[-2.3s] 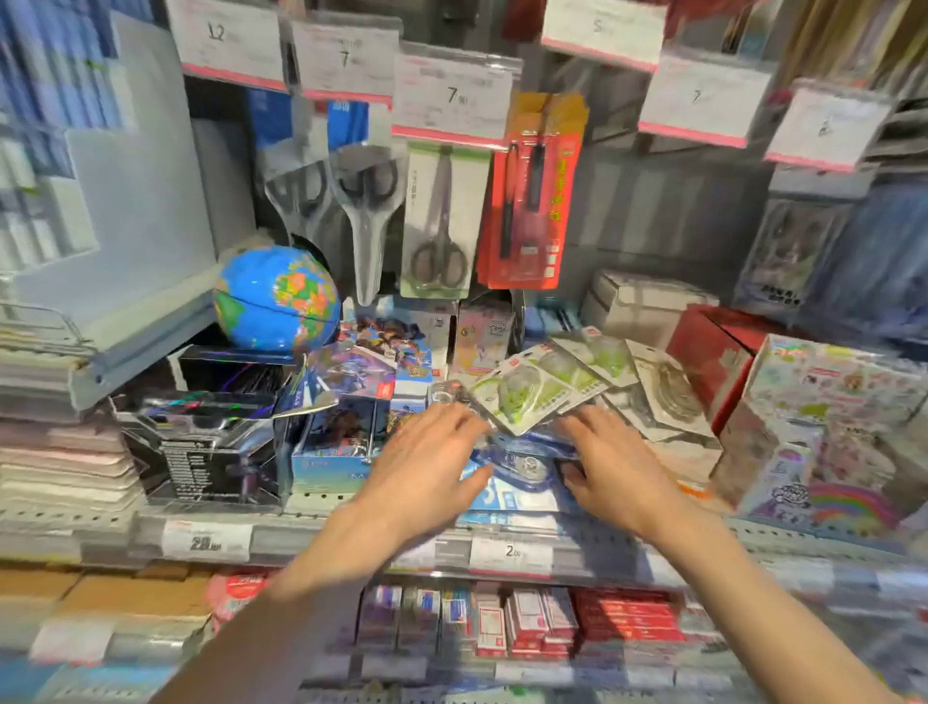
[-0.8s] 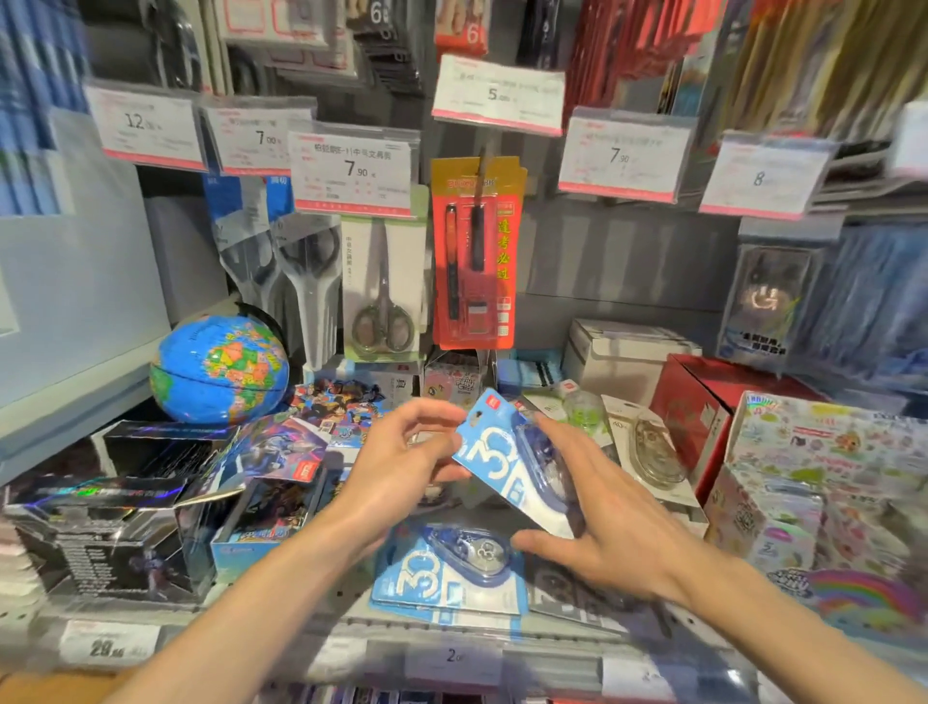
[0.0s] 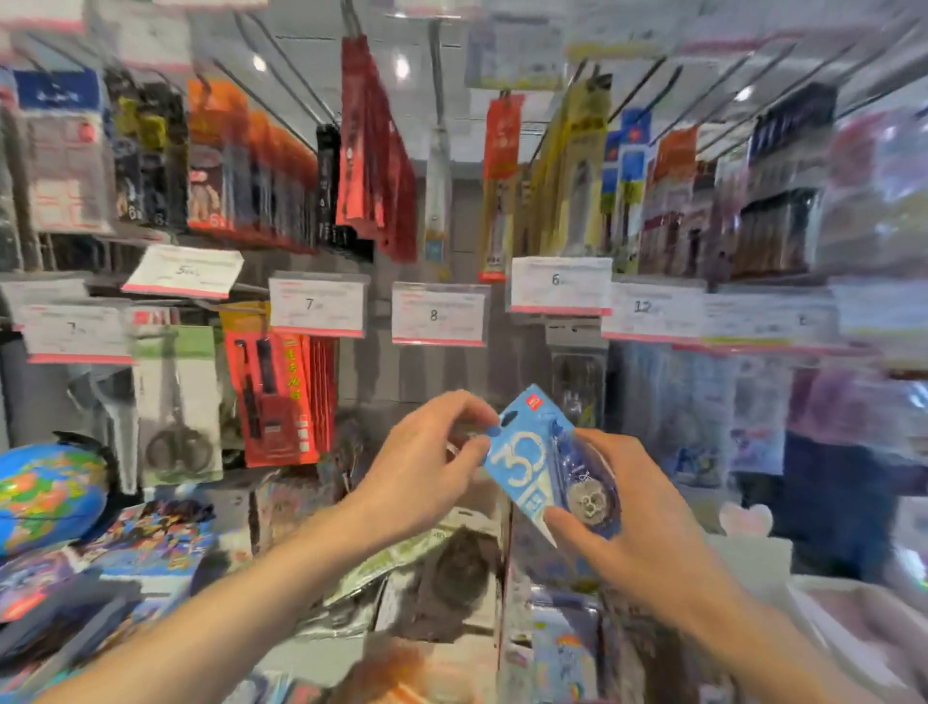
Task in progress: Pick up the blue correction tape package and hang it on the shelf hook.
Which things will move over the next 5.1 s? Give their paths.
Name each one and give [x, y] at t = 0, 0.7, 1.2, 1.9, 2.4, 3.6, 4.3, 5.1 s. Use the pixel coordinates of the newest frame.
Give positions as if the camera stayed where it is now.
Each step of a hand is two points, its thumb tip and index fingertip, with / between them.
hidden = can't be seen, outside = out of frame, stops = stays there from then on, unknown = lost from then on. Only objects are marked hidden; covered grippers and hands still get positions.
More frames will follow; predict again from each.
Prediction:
blue correction tape package: [551, 467] [581, 404] [562, 385] [526, 376] [495, 378] stops
blue correction tape package: [202, 696] [202, 696] [202, 696] [202, 696] [202, 696] [217, 680] [416, 471] [572, 412]
left hand: [484, 438]/[494, 430] [510, 304]/[515, 280] [512, 298]/[514, 281] [504, 316]/[509, 289] [371, 425]/[373, 392] [178, 686]/[179, 641] [378, 465]/[377, 427] [503, 343]/[497, 302]
right hand: [546, 518]/[568, 439] [567, 437]/[622, 374] [543, 409]/[603, 351] [504, 395]/[559, 362] [483, 459]/[518, 421] outside/[237, 618] [425, 530]/[445, 447] [559, 471]/[612, 411]

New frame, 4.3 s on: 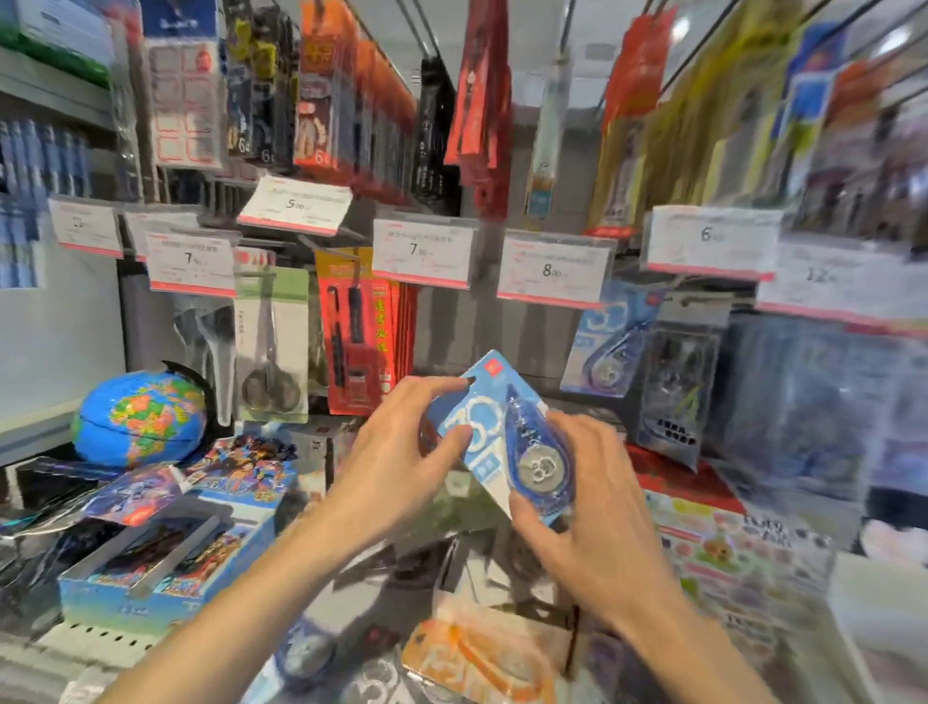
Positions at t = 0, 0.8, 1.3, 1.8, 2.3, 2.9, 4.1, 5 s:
blue correction tape package: [508, 440] [749, 400] [750, 369] [736, 360] [655, 349] [629, 353] [606, 342] [606, 342]
blue correction tape package: [297, 656] [297, 656] [297, 656] [297, 656] [297, 656] [297, 656] [293, 651] [374, 525]
white price tag marked 6.00: [713, 241] [713, 241] [711, 233] [705, 235] [698, 241] stops
left hand: [467, 429]/[468, 388] [629, 308]/[627, 260] [642, 247]/[638, 229] [639, 254]/[636, 230] [632, 265]/[636, 234] [602, 297]/[608, 253] [295, 687]/[326, 618] [376, 558]/[396, 478]
right hand: [516, 502]/[541, 418] [671, 460]/[748, 399] [662, 434]/[745, 368] [649, 418]/[736, 354] [603, 394]/[671, 357] [593, 400]/[658, 375] [396, 636]/[407, 611] [395, 529]/[403, 512]

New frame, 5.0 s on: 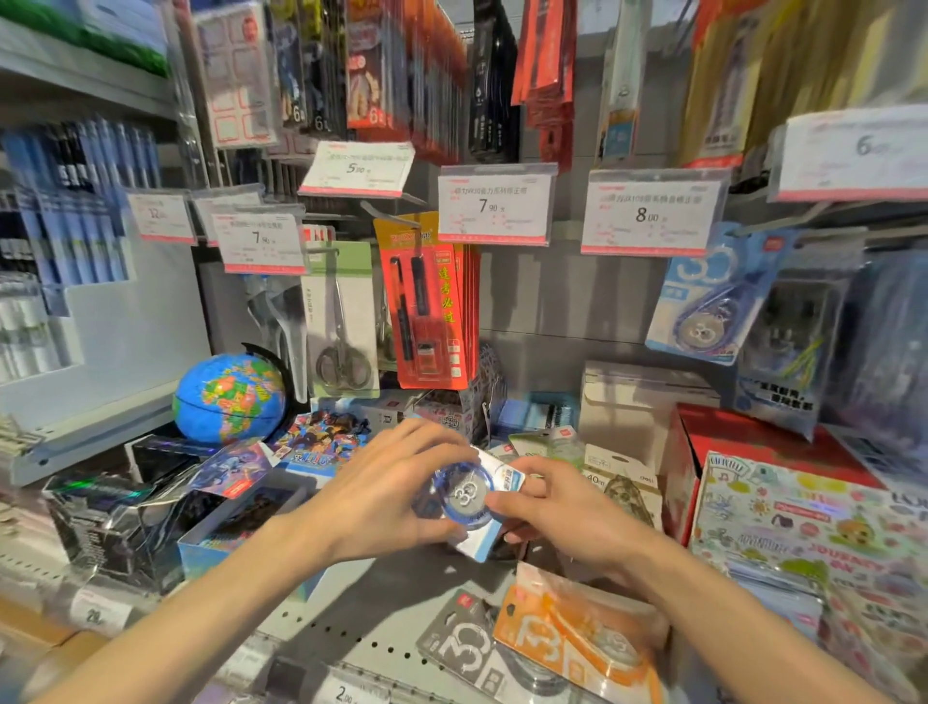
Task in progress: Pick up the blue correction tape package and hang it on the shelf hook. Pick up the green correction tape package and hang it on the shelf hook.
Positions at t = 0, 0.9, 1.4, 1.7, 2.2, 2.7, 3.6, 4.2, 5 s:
blue correction tape package: [471, 501] [562, 432] [772, 368] [836, 334] [846, 299] [841, 300] [729, 303] [708, 310] [708, 310]
green correction tape package: [448, 501] [448, 501] [448, 501] [448, 501] [448, 501] [448, 501] [448, 501] [448, 501] [429, 496]
white price tag marked 6.00: [858, 152] [858, 152] [858, 152] [858, 152] [875, 147] [881, 147] [881, 153] [838, 153] [838, 153]
left hand: [468, 531]/[482, 450] [504, 400]/[510, 382] [666, 296]/[665, 241] [770, 216]/[789, 138] [800, 168]/[794, 136] [789, 177]/[788, 141] [759, 206]/[773, 158] [462, 379]/[464, 345] [372, 482]/[389, 440]
right hand: [484, 501]/[489, 485] [552, 480]/[584, 394] [723, 422]/[806, 347] [771, 391]/[885, 312] [780, 356]/[911, 271] [790, 332]/[911, 257] [705, 324]/[773, 294] [640, 418]/[704, 381] [453, 506]/[470, 512]

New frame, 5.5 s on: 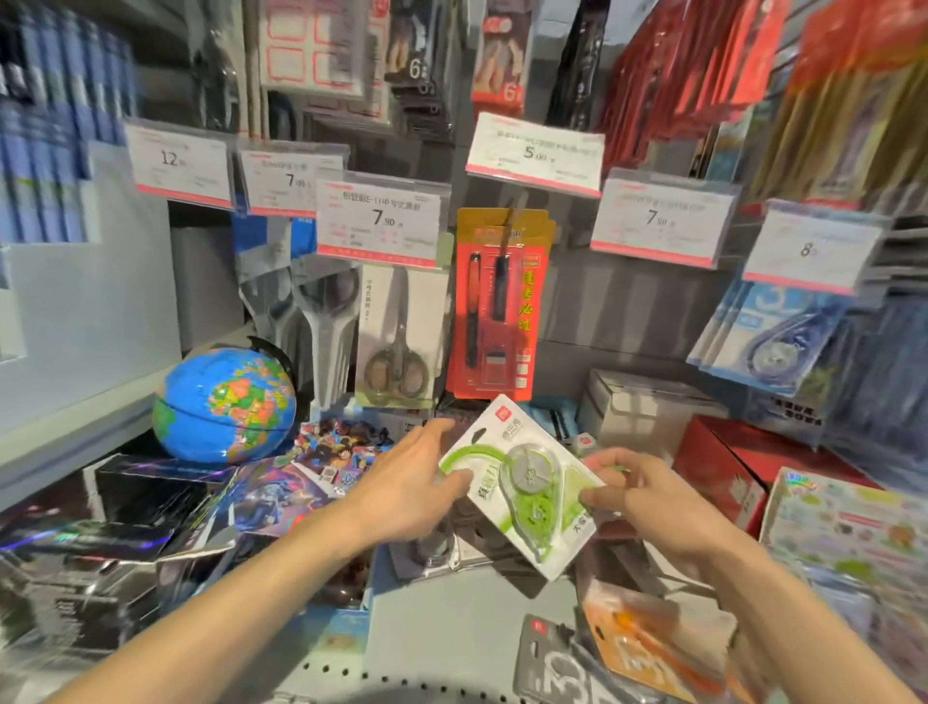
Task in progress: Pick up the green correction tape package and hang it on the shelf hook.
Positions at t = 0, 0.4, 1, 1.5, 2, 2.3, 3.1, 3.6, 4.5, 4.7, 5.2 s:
green correction tape package: [525, 485] [524, 460] [632, 402] [707, 361] [684, 316] [679, 302] [614, 306] stops
green correction tape package: [527, 497] [527, 497] [527, 497] [527, 497] [527, 497] [527, 497] [527, 497] [527, 497] [509, 502] [501, 516] [522, 501]
white price tag marked 7.90: [661, 219] [661, 219] [661, 219] [661, 219] [675, 187] [671, 192] [659, 216] [647, 222] stops
left hand: [471, 467]/[457, 417] [475, 416]/[487, 405] [558, 366]/[558, 322] [608, 250]/[631, 186] [640, 191]/[636, 168] [637, 192]/[628, 176] [621, 222]/[616, 198] [539, 447]/[538, 421] [477, 503]/[477, 484] [469, 506]/[459, 478] [485, 475]/[476, 459]
right hand: [584, 504]/[579, 479] [566, 460]/[566, 422] [609, 447]/[663, 347] [659, 397]/[739, 326] [626, 352]/[710, 293] [614, 324]/[690, 293] [566, 315]/[643, 304] [583, 460]/[596, 444] [541, 530]/[549, 527] [525, 517]/[530, 479] [512, 521]/[534, 427]

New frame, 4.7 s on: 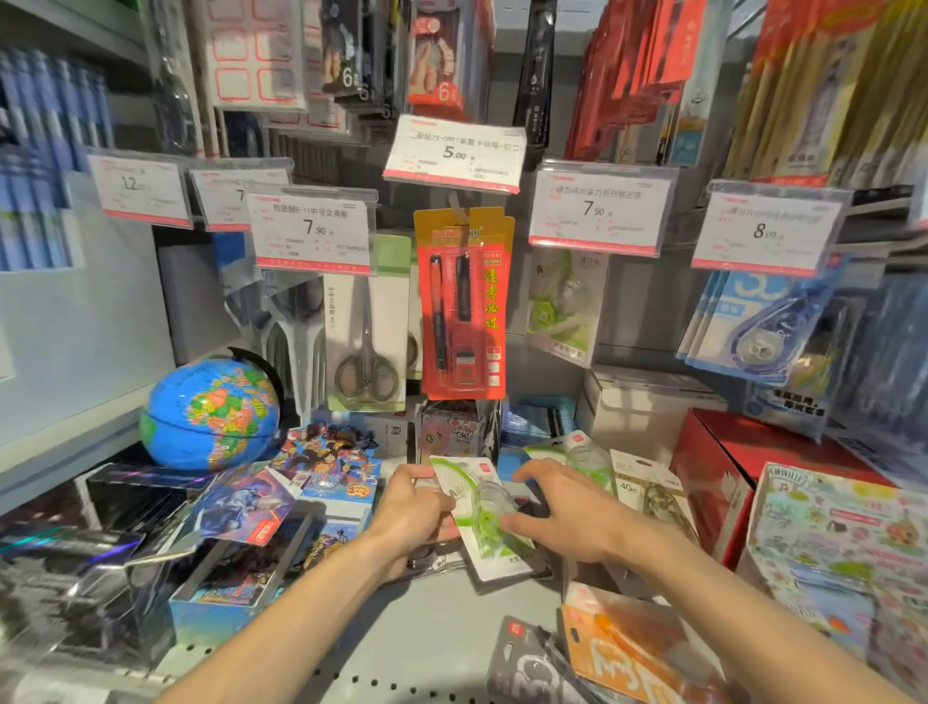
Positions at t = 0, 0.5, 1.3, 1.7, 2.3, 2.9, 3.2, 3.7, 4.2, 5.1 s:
green correction tape package: [486, 517] [501, 503] [657, 364] [637, 353] [592, 295] [561, 300] [560, 308] [565, 293] stops
green correction tape package: [580, 460] [580, 460] [580, 460] [580, 460] [580, 460] [580, 460] [580, 460] [580, 460] [587, 476] [481, 475]
white price tag marked 7.90: [599, 209] [599, 209] [599, 209] [599, 209] [604, 187] [603, 197] stops
left hand: [450, 507]/[441, 479] [457, 476]/[450, 460] [554, 251]/[580, 232] [558, 233]/[578, 171] [572, 199]/[568, 157] [555, 222]/[561, 170] [548, 237]/[556, 188] [532, 464]/[531, 441] [567, 480]/[559, 468] [447, 486]/[453, 464]
right hand: [500, 517]/[512, 479] [481, 522]/[510, 427] [620, 397]/[688, 313] [605, 387]/[680, 295] [554, 316]/[633, 252] [522, 310]/[596, 257] [529, 333]/[600, 270] [605, 495]/[614, 463] [618, 525]/[628, 508] [482, 501]/[505, 426]

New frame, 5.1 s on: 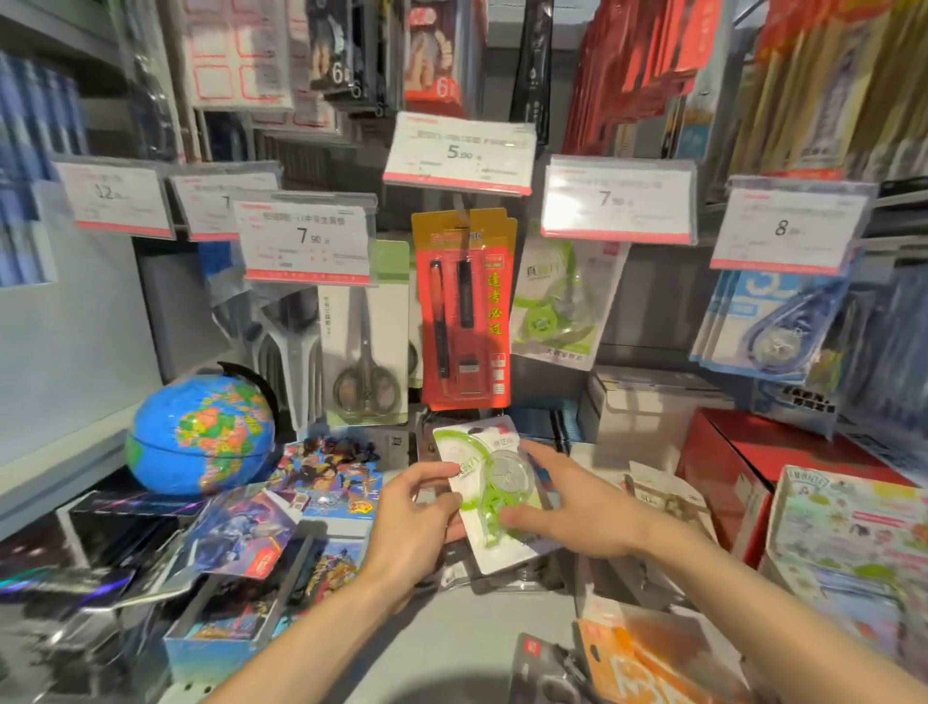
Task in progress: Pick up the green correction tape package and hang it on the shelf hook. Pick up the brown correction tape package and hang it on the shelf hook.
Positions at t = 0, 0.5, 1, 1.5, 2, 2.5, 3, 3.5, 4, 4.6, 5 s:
green correction tape package: [493, 491] [479, 501] [606, 466] [704, 380] [659, 350] [622, 309] [588, 307] stops
brown correction tape package: [694, 543] [694, 543] [694, 543] [694, 543] [694, 543] [694, 543] [694, 543] [694, 543] [694, 551] [654, 521] [608, 506]
white price tag marked 7.90: [618, 200] [618, 200] [618, 200] [618, 200] [636, 192] [635, 183] [633, 193] [630, 210] stops
left hand: [455, 500]/[461, 477] [443, 496]/[440, 488] [552, 468]/[548, 468] [597, 343]/[595, 300] [601, 201]/[582, 171] [590, 179]/[569, 169] [587, 193]/[569, 175] [564, 271]/[571, 222] [608, 506]/[606, 485] [609, 528]/[614, 524] [577, 465]/[583, 446]
right hand: [495, 517]/[513, 435] [470, 539]/[502, 436] [601, 523]/[612, 409] [699, 458]/[727, 335] [644, 427]/[699, 305] [592, 351]/[683, 249] [556, 345]/[599, 318] [558, 349]/[626, 286] [674, 517]/[676, 502] [657, 561]/[653, 488] [621, 566]/[605, 441]

